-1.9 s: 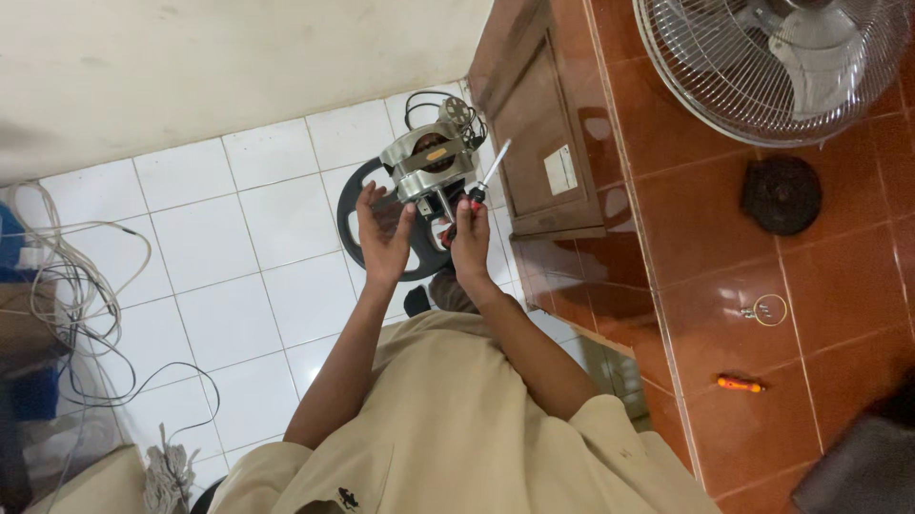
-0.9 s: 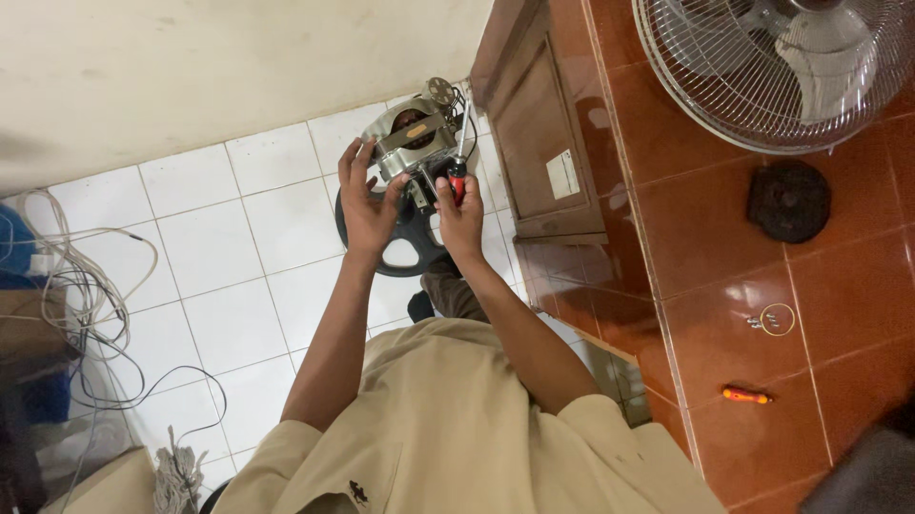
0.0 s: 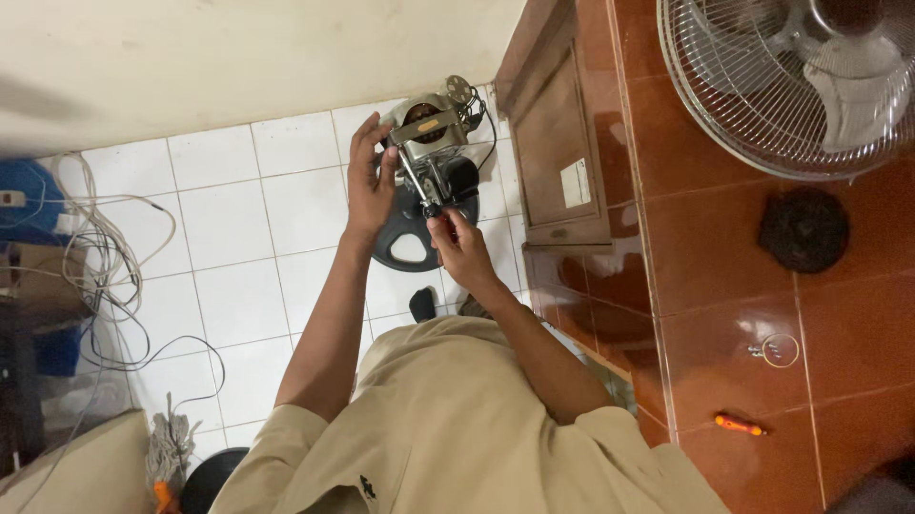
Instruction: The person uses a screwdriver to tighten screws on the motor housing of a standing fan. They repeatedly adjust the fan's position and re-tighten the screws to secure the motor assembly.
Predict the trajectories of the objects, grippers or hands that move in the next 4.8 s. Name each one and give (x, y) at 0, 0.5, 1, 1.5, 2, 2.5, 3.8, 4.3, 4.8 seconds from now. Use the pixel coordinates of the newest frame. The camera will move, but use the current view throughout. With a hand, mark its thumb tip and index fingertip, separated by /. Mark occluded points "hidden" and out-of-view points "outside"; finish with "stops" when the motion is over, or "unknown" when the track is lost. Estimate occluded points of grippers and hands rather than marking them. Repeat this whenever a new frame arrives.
red and black screwdriver: (429, 207) (440, 208) (455, 200) (445, 206) (424, 219) (414, 224) (425, 214) (430, 212) (433, 201)
left hand: (394, 148)/(390, 124) (394, 148)/(387, 129) (398, 157)/(388, 139) (391, 156)/(380, 138) (379, 158)/(373, 138) (378, 161)/(375, 141) (378, 152)/(372, 134) (381, 153)/(374, 134) (368, 133)/(368, 141)
right hand: (429, 222)/(429, 223) (458, 208)/(437, 222) (468, 200)/(459, 219) (451, 212)/(452, 221) (429, 227)/(426, 234) (431, 225)/(402, 240) (448, 208)/(416, 228) (453, 215)/(423, 223) (435, 220)/(449, 201)

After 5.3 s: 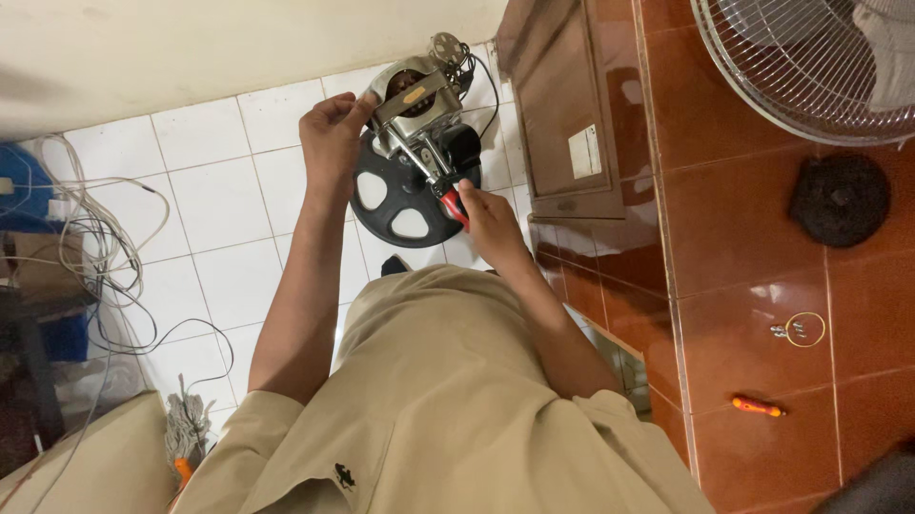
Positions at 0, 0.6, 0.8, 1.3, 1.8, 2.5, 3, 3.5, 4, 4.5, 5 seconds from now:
right hand: (458, 179)/(456, 212) (452, 191)/(453, 221) (439, 203)/(445, 213) (442, 196)/(444, 205) (444, 201)/(448, 189) (434, 210)/(445, 194) (432, 210)/(446, 192) (432, 211)/(443, 197) (444, 200)/(441, 219) (434, 210)/(455, 198) (442, 189)/(450, 202)

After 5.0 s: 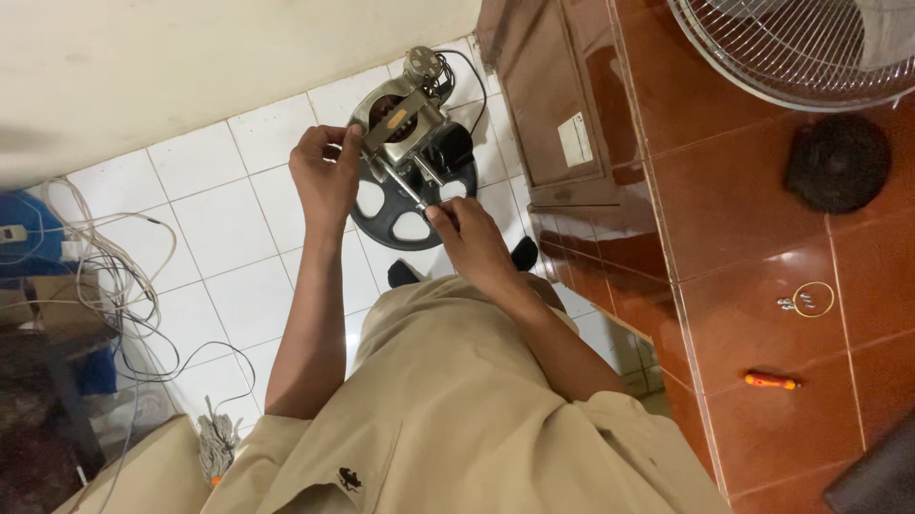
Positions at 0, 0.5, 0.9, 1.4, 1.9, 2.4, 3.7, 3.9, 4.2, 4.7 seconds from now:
red and black screwdriver: (427, 210) (428, 209) (427, 212) (426, 212) (429, 216) (427, 219) (433, 216) (436, 201) (405, 183) (399, 175)
right hand: (430, 209)/(440, 218) (429, 200)/(435, 222) (405, 222)/(432, 205) (412, 224)/(434, 200) (413, 229)/(435, 207) (413, 233)/(434, 209) (420, 228)/(441, 206) (421, 216)/(429, 202) (386, 188)/(396, 177) (380, 169)/(392, 158)

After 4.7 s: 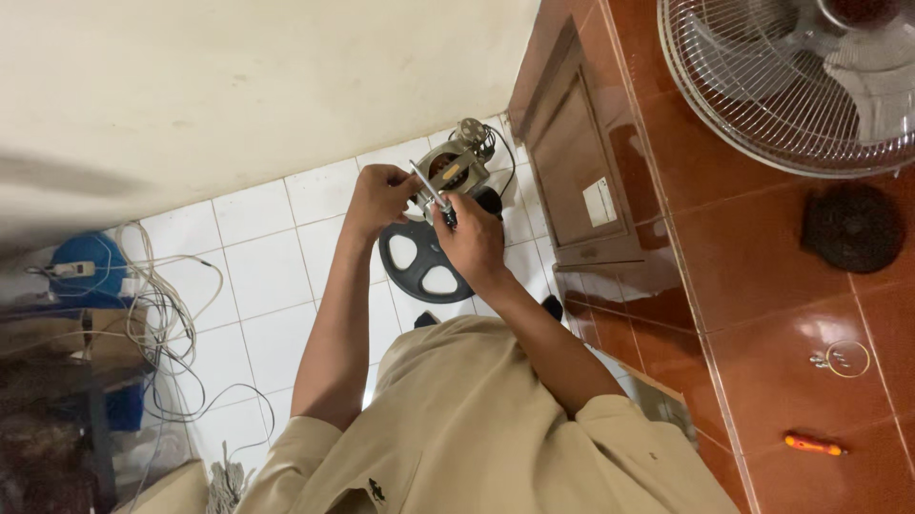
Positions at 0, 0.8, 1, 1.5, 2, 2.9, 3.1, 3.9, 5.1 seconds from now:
red and black screwdriver: (448, 213) (450, 212) (450, 213) (450, 227) (451, 224) (450, 224) (448, 224) (442, 229) (454, 259)
right hand: (432, 207)/(442, 198) (436, 206)/(444, 199) (436, 209)/(445, 199) (434, 222)/(440, 210) (434, 219)/(442, 209) (432, 220)/(442, 210) (432, 218)/(440, 208) (422, 221)/(433, 216) (442, 252)/(446, 246)

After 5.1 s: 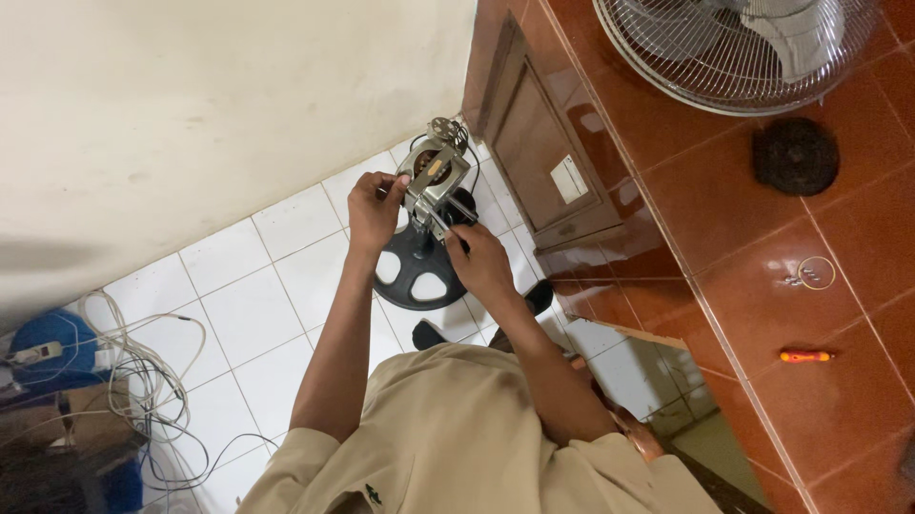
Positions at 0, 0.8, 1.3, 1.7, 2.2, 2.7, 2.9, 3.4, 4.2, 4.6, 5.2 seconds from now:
red and black screwdriver: (459, 240) (463, 232) (464, 229) (460, 229) (461, 231) (458, 228) (459, 231) (455, 224) (444, 215) stops
right hand: (447, 234)/(448, 230) (448, 221)/(458, 238) (445, 219)/(455, 224) (440, 217)/(450, 224) (445, 223)/(449, 228) (435, 214)/(443, 227) (437, 212)/(447, 225) (432, 216)/(442, 214) (414, 200)/(417, 190) stops

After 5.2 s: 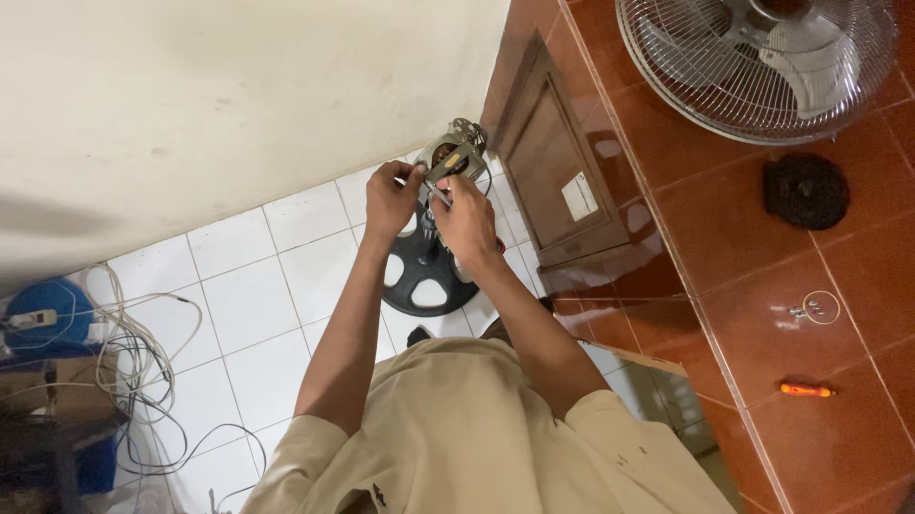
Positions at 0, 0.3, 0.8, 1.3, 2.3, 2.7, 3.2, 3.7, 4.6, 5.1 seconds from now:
red and black screwdriver: (459, 213) (460, 211) (465, 215) (506, 226) (794, 319) (829, 299) (815, 294) (800, 295) (647, 231) (572, 200)
standing fan with exposed motor: (455, 164) (456, 164) (457, 167) (472, 176) stops
long silver motor bolt: hidden hidden hidden (474, 207) (787, 282) (827, 267) (823, 264) (810, 265) (817, 282) (817, 282)
left hand: (422, 167)/(415, 174) (424, 170)/(420, 173) (426, 169)/(421, 174) (468, 191)/(464, 190) (775, 277)/(769, 270) (835, 261)/(833, 254) (842, 259)/(846, 253) (825, 264)/(831, 256) (626, 230)/(629, 231) (553, 228)/(558, 241)
right hand: (435, 197)/(442, 185) (437, 198)/(445, 187) (444, 206)/(452, 196) (477, 214)/(483, 213) (797, 288)/(788, 293) (834, 272)/(826, 277) (819, 270)/(814, 277) (807, 271)/(805, 279) (641, 196)/(636, 203) (552, 181)/(550, 190)

